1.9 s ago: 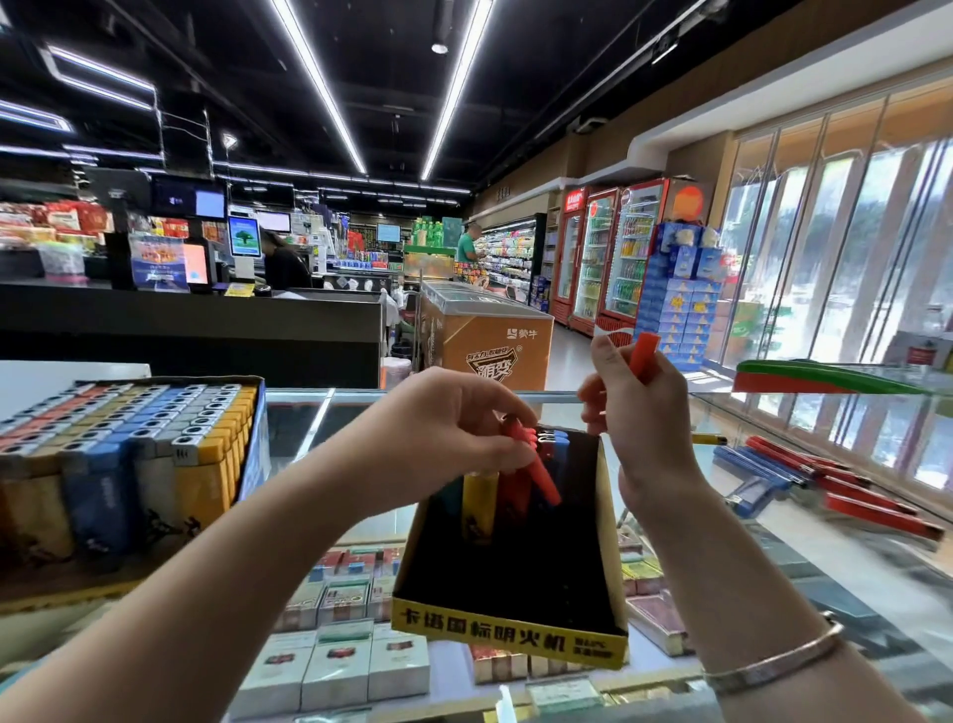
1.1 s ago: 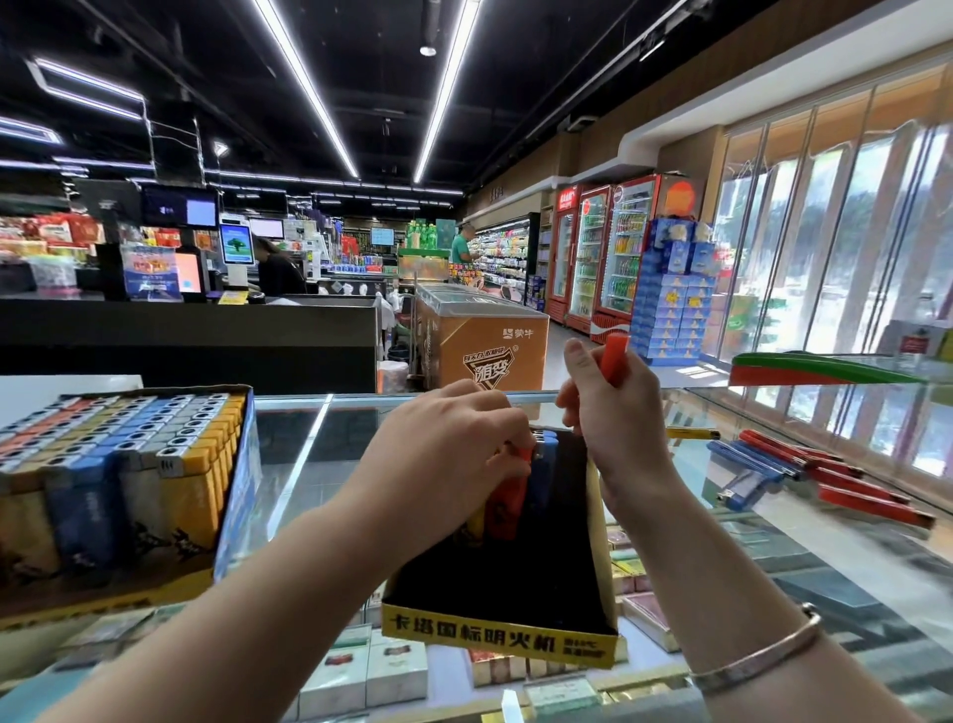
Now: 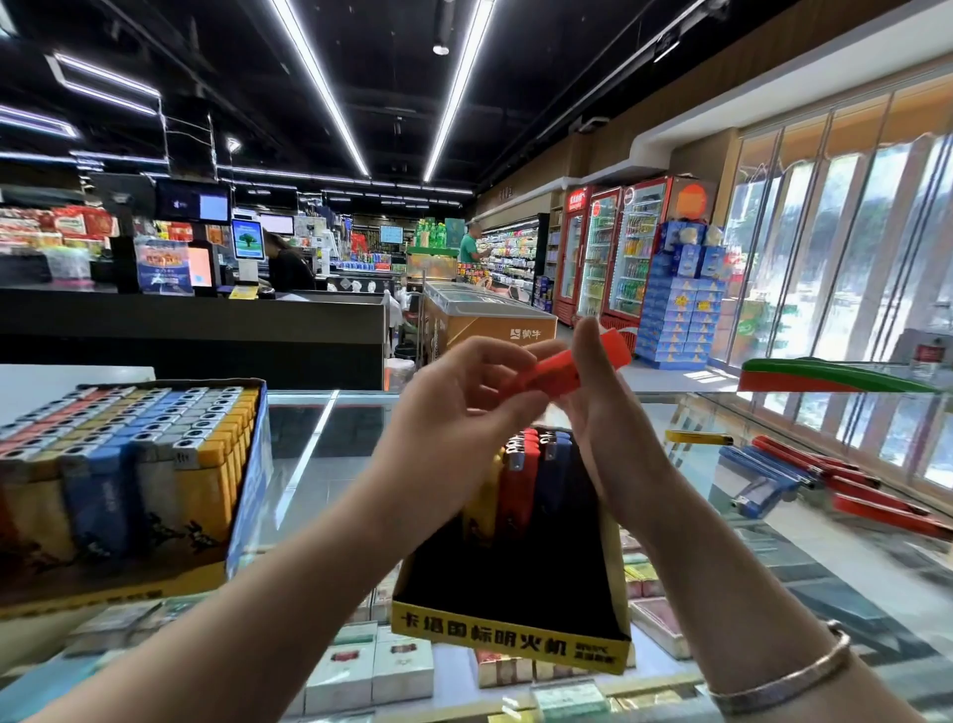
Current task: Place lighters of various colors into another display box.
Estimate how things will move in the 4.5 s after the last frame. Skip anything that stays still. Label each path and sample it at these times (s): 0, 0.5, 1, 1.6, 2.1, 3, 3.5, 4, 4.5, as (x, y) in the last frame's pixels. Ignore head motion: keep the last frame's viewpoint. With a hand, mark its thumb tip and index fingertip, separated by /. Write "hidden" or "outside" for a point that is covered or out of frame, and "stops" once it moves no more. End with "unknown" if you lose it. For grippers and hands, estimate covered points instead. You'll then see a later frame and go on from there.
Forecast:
yellow and black display box: (515, 543) (513, 542) (515, 542) (516, 541) (509, 538) (569, 526) (595, 523) (617, 500) (615, 498)
red lighter: (566, 370) (540, 449) (515, 499) (515, 496) (512, 490) (550, 509) stops
left hand: (550, 407)/(547, 370) (533, 422)/(560, 389) (538, 464)/(567, 440) (530, 458)/(560, 436) (532, 466)/(560, 446) (562, 501)/(533, 433) (588, 495)/(541, 425) (598, 472)/(559, 413) (595, 471)/(559, 412)
right hand: (582, 328)/(505, 372) (532, 414)/(532, 424) (533, 409)/(525, 427) (535, 407)/(528, 433) (531, 405)/(528, 434) (694, 406)/(694, 429) (744, 489)/(749, 490) (753, 457)/(752, 473) (744, 468)/(764, 479)

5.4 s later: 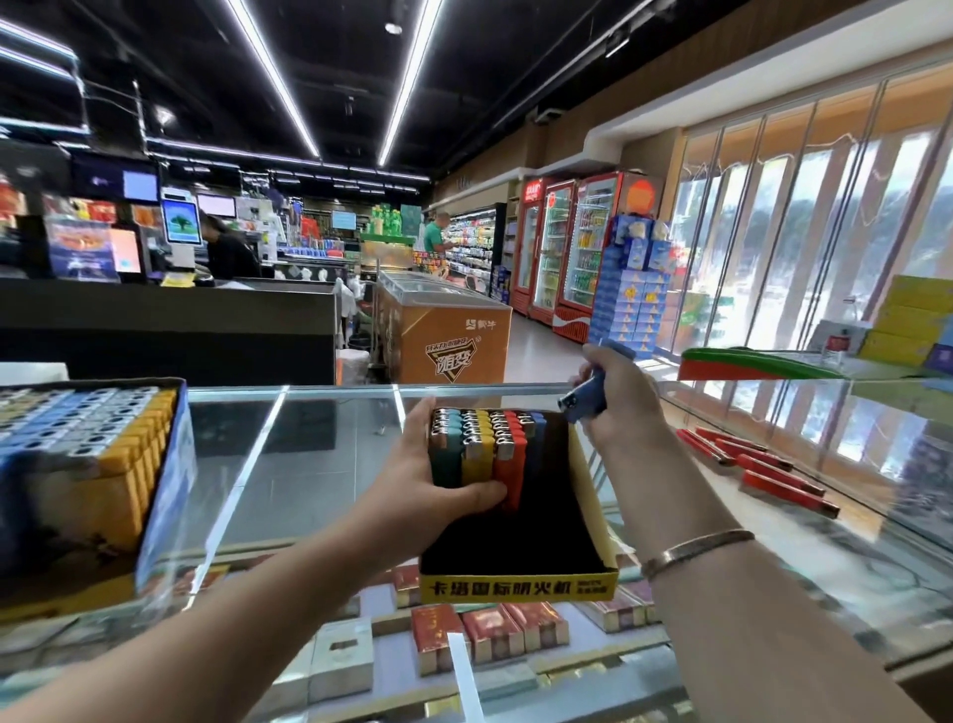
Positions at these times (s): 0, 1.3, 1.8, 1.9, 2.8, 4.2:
yellow and black display box: (512, 510) (504, 518) (475, 536) stops
blue lighter: hidden (502, 410) (505, 465) (505, 466) (505, 473) hidden
blue lighter: (587, 394) (560, 382) (524, 385) (522, 385) (549, 362) (516, 466)
blue lighter: (605, 373) hidden hidden hidden (584, 367) (576, 387)
left hand: (507, 494)/(452, 387) (498, 402)/(503, 362) (529, 433)/(536, 413) (528, 432)/(535, 419) (525, 444)/(533, 377) (523, 428)/(550, 398)
right hand: (576, 356)/(591, 356) (533, 406)/(537, 395) (502, 424)/(497, 412) (499, 422)/(494, 412) (569, 309)/(540, 337) (565, 327)/(544, 365)

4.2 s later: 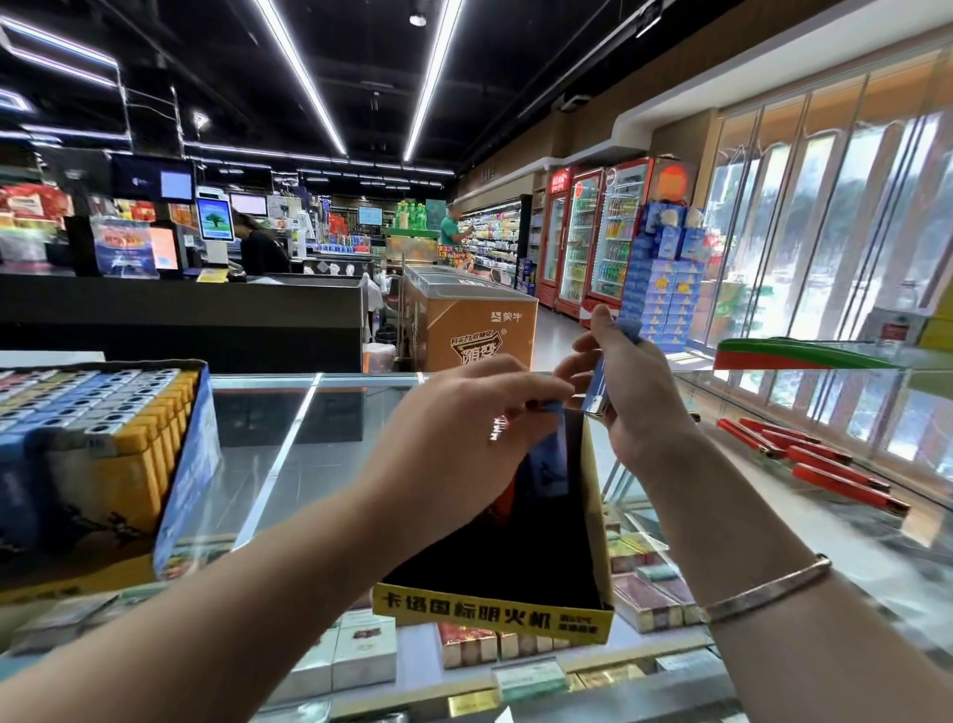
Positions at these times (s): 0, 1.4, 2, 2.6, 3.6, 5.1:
yellow and black display box: (499, 525) (499, 525) (498, 525) (497, 526) (536, 503) (555, 506)
blue lighter: (546, 450) (532, 474) hidden hidden hidden hidden
blue lighter: (610, 370) (509, 324) (538, 468) (532, 476) (583, 467) (583, 467)
left hand: (554, 410)/(583, 378) (478, 330)/(489, 305) (555, 420)/(587, 402) (554, 448)/(555, 435) (508, 495)/(482, 396) (530, 488)/(484, 391)
right hand: (599, 305)/(576, 346) (542, 299)/(504, 333) (514, 417)/(510, 426) (496, 391)/(504, 420) (582, 343)/(584, 374) (807, 474)/(795, 459)

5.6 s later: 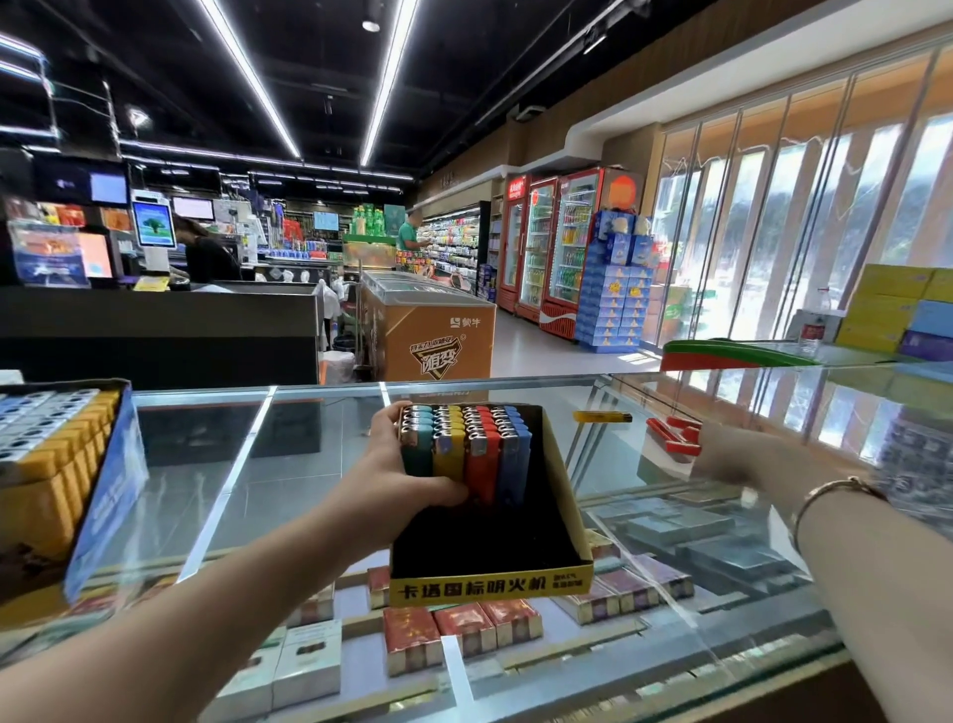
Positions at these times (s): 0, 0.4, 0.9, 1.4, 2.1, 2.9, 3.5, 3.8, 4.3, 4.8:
red lighter: hidden (675, 436) (626, 367) (483, 346) (440, 361) (427, 403) (463, 415) (465, 441) (458, 488) (457, 488)
red lighter: hidden hidden (630, 362) (510, 330) (512, 348) (464, 354) (503, 353) (506, 351) (500, 355) (497, 354)
red lighter: hidden hidden (637, 350) (544, 312) (536, 310) (469, 336) (512, 339) (514, 337) (508, 341) (505, 340)
left hand: (462, 490)/(424, 402) (462, 489)/(426, 402) (467, 494)/(428, 389) (480, 448)/(447, 355) (389, 351)/(409, 344) (445, 409)/(442, 378) (477, 407)/(489, 374) (474, 407)/(481, 372) (487, 459)/(471, 447) (464, 451)/(464, 444)
right hand: (698, 467)/(702, 444) (685, 466)/(686, 445) (604, 386)/(610, 368) (468, 300)/(466, 310) (477, 315)/(481, 335) (444, 369)/(434, 373) (481, 373)/(469, 372) (484, 372)/(474, 371) (479, 379)/(468, 374) (476, 380)/(467, 375)

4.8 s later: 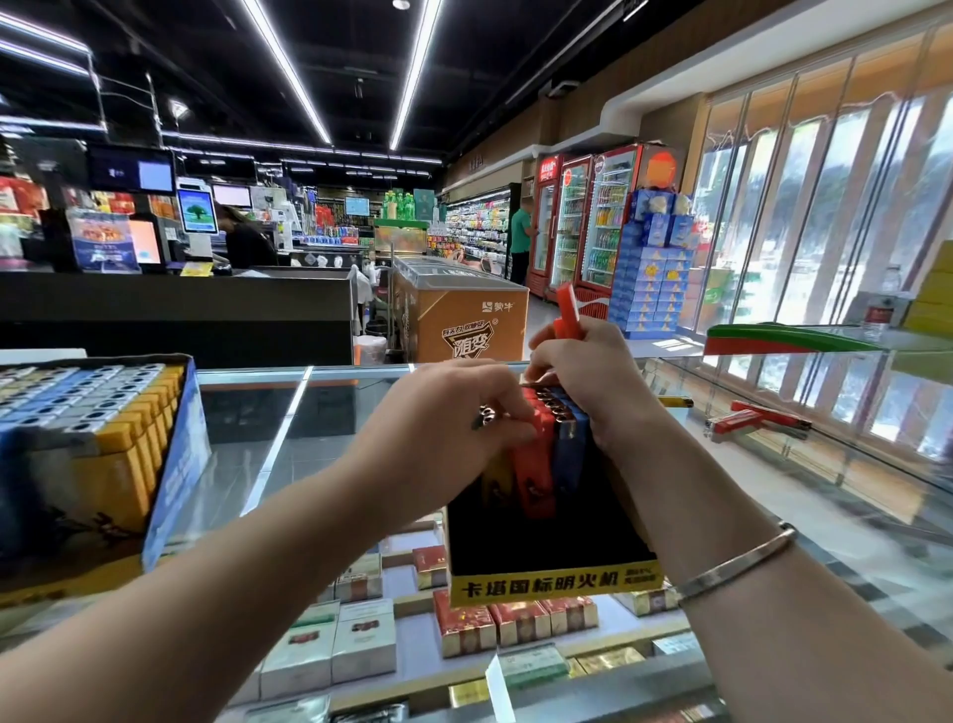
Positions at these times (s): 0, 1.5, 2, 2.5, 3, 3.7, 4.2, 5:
red lighter: (561, 331) (527, 307) (539, 466) (534, 477) (544, 481) (540, 480) (544, 480) (545, 472)
red lighter: (570, 316) (601, 286) (639, 306) (624, 304) (581, 328) (587, 356) (595, 352) (598, 343)
left hand: (535, 432)/(536, 424) (515, 361)/(521, 315) (584, 427)/(558, 428) (585, 439)/(547, 429) (587, 438)/(556, 406) (548, 440)/(548, 436) (566, 468)/(567, 401) (565, 488)/(560, 388)
right hand: (538, 358)/(529, 352) (562, 248)/(516, 292) (596, 281)/(571, 317) (577, 306)/(563, 335) (536, 349)/(540, 371) (541, 384)/(547, 392) (555, 376)/(559, 388) (556, 372)/(564, 386)

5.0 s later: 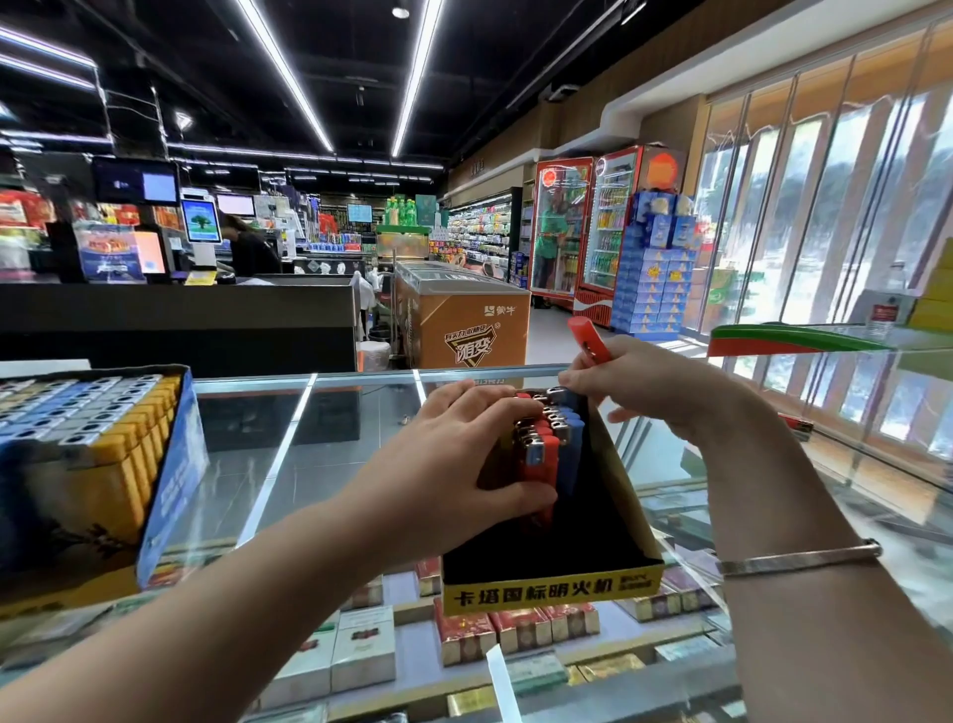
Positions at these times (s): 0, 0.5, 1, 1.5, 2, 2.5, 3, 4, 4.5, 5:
red lighter: (593, 347) (587, 349) (579, 358) (572, 349) (567, 366) (561, 360) (561, 350) (496, 360) (539, 491) (542, 503)
left hand: (558, 495)/(554, 394) (560, 492)/(554, 394) (560, 494)/(554, 392) (558, 493)/(553, 393) (559, 493)/(551, 395) (561, 493)/(541, 395) (570, 496)/(539, 385) (522, 397)/(495, 304) (566, 496)/(587, 436) (565, 478)/(574, 463)
right hand: (551, 377)/(560, 391) (545, 375)/(561, 392) (532, 384)/(534, 400) (531, 380)/(548, 396) (522, 392)/(525, 400) (524, 390)/(528, 399) (519, 373)/(519, 381) (529, 357)/(536, 351) (509, 390)/(510, 393) (537, 393)/(541, 394)

